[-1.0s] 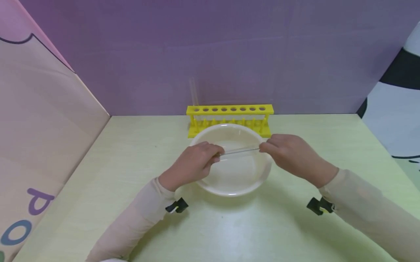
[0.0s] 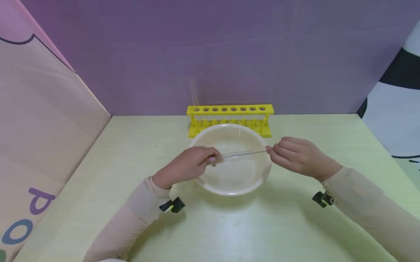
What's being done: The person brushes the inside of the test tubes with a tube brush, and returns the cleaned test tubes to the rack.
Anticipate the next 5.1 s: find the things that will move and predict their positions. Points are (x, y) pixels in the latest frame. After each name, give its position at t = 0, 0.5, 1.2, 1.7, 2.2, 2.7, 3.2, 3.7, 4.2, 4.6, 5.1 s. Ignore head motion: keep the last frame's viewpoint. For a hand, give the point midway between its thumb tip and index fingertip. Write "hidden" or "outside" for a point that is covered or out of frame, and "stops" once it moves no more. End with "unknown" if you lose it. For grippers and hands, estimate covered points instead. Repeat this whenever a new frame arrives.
clear glass test tube: (214, 157) (212, 160) (207, 162) (204, 163) (200, 163) (197, 164) (194, 163) (189, 164) (186, 165) (182, 163) (182, 162)
wire tube brush with tan bristles: (224, 156) (229, 158) (233, 158) (239, 159) (242, 158) (247, 158) (253, 156) (258, 155) (263, 155) (273, 152) (274, 152)
left hand: (219, 160) (217, 162) (212, 164) (208, 166) (204, 166) (200, 167) (199, 165) (193, 166) (189, 168) (186, 165) (184, 163)
right hand: (272, 150) (277, 152) (284, 151) (289, 152) (294, 151) (300, 151) (305, 150) (311, 147) (314, 147) (323, 145) (326, 146)

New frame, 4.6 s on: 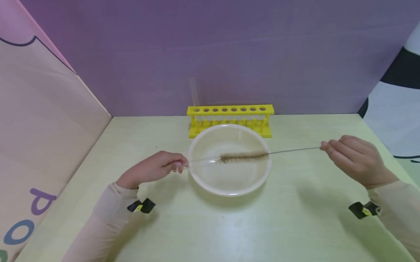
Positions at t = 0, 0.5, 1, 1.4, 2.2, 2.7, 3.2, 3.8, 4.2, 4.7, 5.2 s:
clear glass test tube: (182, 164) (183, 162) (185, 163) (186, 163) (187, 165) (189, 165) (190, 164) (194, 165) (196, 163) (197, 161) (201, 160)
wire tube brush with tan bristles: (274, 153) (275, 152) (271, 154) (271, 153) (263, 157) (258, 157) (252, 158) (248, 163) (245, 159) (241, 160) (237, 160)
left hand: (186, 166) (185, 164) (188, 165) (189, 166) (192, 168) (194, 166) (195, 166) (198, 166) (200, 164) (202, 163) (207, 162)
right hand: (324, 146) (327, 147) (322, 149) (321, 150) (311, 152) (307, 153) (300, 156) (293, 165) (295, 163) (289, 164) (285, 166)

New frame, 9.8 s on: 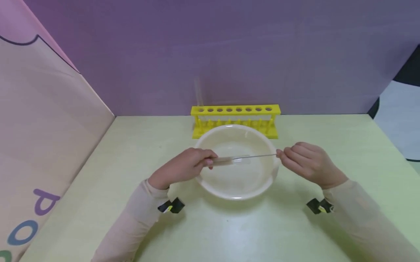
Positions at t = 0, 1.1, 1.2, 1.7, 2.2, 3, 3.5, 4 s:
clear glass test tube: (212, 161) (204, 160) (203, 160) (195, 161) (188, 160) (181, 160) (178, 150) (182, 145)
wire tube brush with tan bristles: (234, 158) (246, 156) (246, 156) (250, 157) (258, 156) (271, 152) (269, 150) (265, 152)
left hand: (217, 163) (207, 163) (206, 163) (200, 163) (195, 163) (187, 162) (184, 154) (186, 147)
right hand: (283, 153) (297, 152) (297, 152) (300, 152) (307, 154) (322, 152) (318, 148) (308, 149)

